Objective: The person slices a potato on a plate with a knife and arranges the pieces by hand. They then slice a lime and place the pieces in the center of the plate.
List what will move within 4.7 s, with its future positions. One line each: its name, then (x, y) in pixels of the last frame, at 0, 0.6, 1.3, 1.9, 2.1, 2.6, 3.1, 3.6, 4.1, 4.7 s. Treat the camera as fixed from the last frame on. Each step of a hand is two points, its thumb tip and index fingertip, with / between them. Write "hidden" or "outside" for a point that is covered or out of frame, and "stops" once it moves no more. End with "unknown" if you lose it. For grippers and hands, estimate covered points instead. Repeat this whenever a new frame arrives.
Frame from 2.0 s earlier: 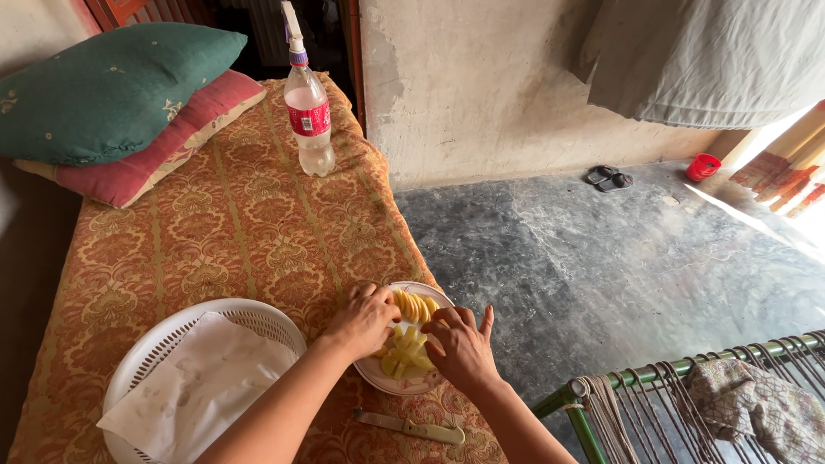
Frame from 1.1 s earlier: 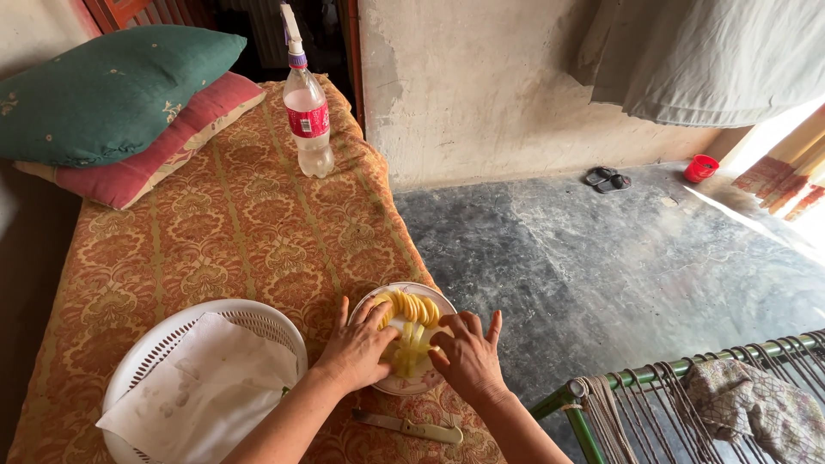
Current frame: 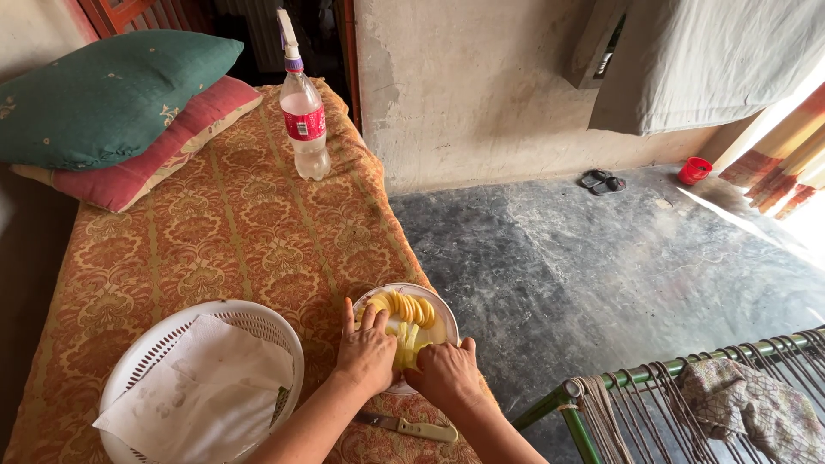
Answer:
pale green lime slices: (409, 349) (415, 340) (432, 333) (434, 333) (432, 334) (428, 349) (390, 361) stops
left hand: (371, 363)/(378, 354) (385, 361)/(381, 357) (388, 358)/(387, 342) (385, 356)/(384, 347) (387, 357)/(387, 354) (382, 366)/(387, 353) (366, 331)/(362, 305) (354, 356)/(337, 302) (360, 309)/(358, 261) (348, 370)/(326, 322)
right hand: (408, 376)/(429, 380) (421, 363)/(433, 368) (422, 362)/(436, 362) (422, 363)/(438, 353) (429, 357)/(437, 349) (424, 364)/(428, 368) (469, 348)/(460, 333) (460, 356)/(451, 336) (423, 419)/(413, 389) (458, 354)/(455, 329)

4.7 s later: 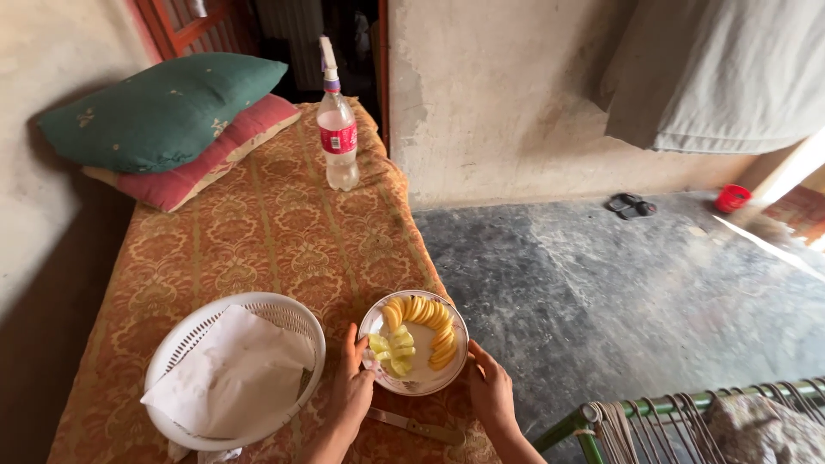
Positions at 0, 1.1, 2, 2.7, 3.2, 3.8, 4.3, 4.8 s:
pale green lime slices: (393, 349) (447, 352) (427, 349) (423, 337) stops
left hand: (369, 369)/(352, 323) (409, 396)/(367, 339) (403, 377)/(383, 339) (395, 370)/(380, 327) (394, 370)/(378, 341) (394, 368)/(378, 347) (388, 369)/(377, 345) (398, 373)/(375, 349)
right hand: (474, 364)/(472, 340) (423, 375)/(417, 327) (404, 372)/(399, 331) (402, 360)/(396, 333) stops

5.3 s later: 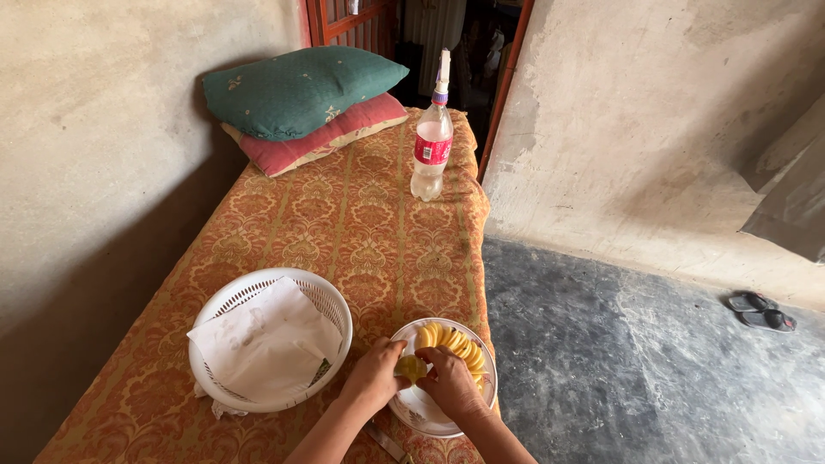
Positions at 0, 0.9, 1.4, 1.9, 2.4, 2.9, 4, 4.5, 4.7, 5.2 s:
pale green lime slices: (411, 369) (413, 369) (411, 369) (418, 372) (434, 374) stops
left hand: (404, 380)/(401, 350) (398, 376)/(400, 361) (386, 377)/(397, 356) (404, 383)/(406, 360) (424, 385)/(426, 358) (423, 392)/(424, 356) (424, 393)/(419, 352) (374, 261)/(376, 262) (361, 245)/(377, 248) (429, 324)/(431, 314)
right hand: (418, 383)/(418, 353) (416, 382)/(414, 352) (420, 389)/(419, 351) (419, 390)/(420, 353) (436, 393)/(438, 356) (436, 398)/(438, 356) (447, 388)/(453, 351) (498, 310)/(507, 304) (467, 318)/(470, 321) (514, 360)/(519, 344)

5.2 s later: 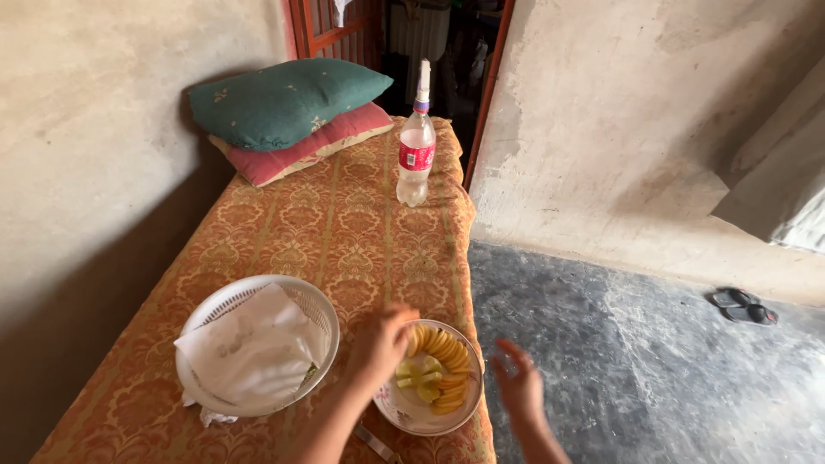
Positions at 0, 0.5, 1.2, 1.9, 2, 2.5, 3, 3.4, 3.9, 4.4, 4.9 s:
knife with pale handle: (380, 447) (380, 447) (380, 447) (406, 454) outside (511, 366) (461, 355) (437, 368) (431, 378) (424, 390) (423, 389)
left hand: (410, 326)/(413, 316) (408, 361)/(428, 354) (403, 352)/(410, 337) (409, 399)/(401, 386) (406, 398)/(399, 384) (416, 393)/(410, 379) (434, 412)/(415, 371) (429, 411)/(415, 372) (427, 417)/(422, 374) (425, 411)/(415, 378) (421, 411)/(408, 377)
right hand: (497, 359)/(501, 343) (459, 379)/(445, 358) (443, 400)/(439, 393) (433, 455)/(425, 441) outside/(443, 463) (518, 392)/(512, 389) (448, 395)/(469, 371) (434, 403)/(450, 371) (436, 400)/(445, 378) (432, 398)/(436, 390) (432, 399)/(436, 391)

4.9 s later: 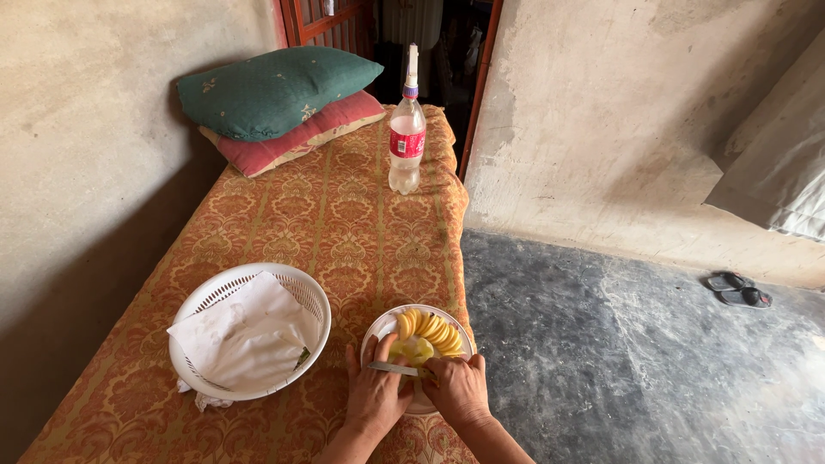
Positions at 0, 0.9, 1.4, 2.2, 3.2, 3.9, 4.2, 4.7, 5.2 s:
knife with pale handle: (414, 371) (410, 372) (432, 365) (495, 360) (441, 359) (434, 352) (436, 348) (435, 357) (433, 358)
left hand: (414, 394)/(401, 361) (408, 387)/(398, 365) (412, 385)/(399, 365) (382, 404)/(382, 386) (424, 354)/(419, 339) (421, 352)/(416, 344) (423, 355)/(416, 346) stops
right hand: (423, 381)/(428, 373) (416, 380)/(420, 374) (434, 368)/(439, 358) (503, 377)/(502, 377) (445, 377)/(454, 377) (440, 370)/(454, 369) (442, 366)/(455, 364) (442, 381)/(450, 370) (439, 379)/(449, 371)

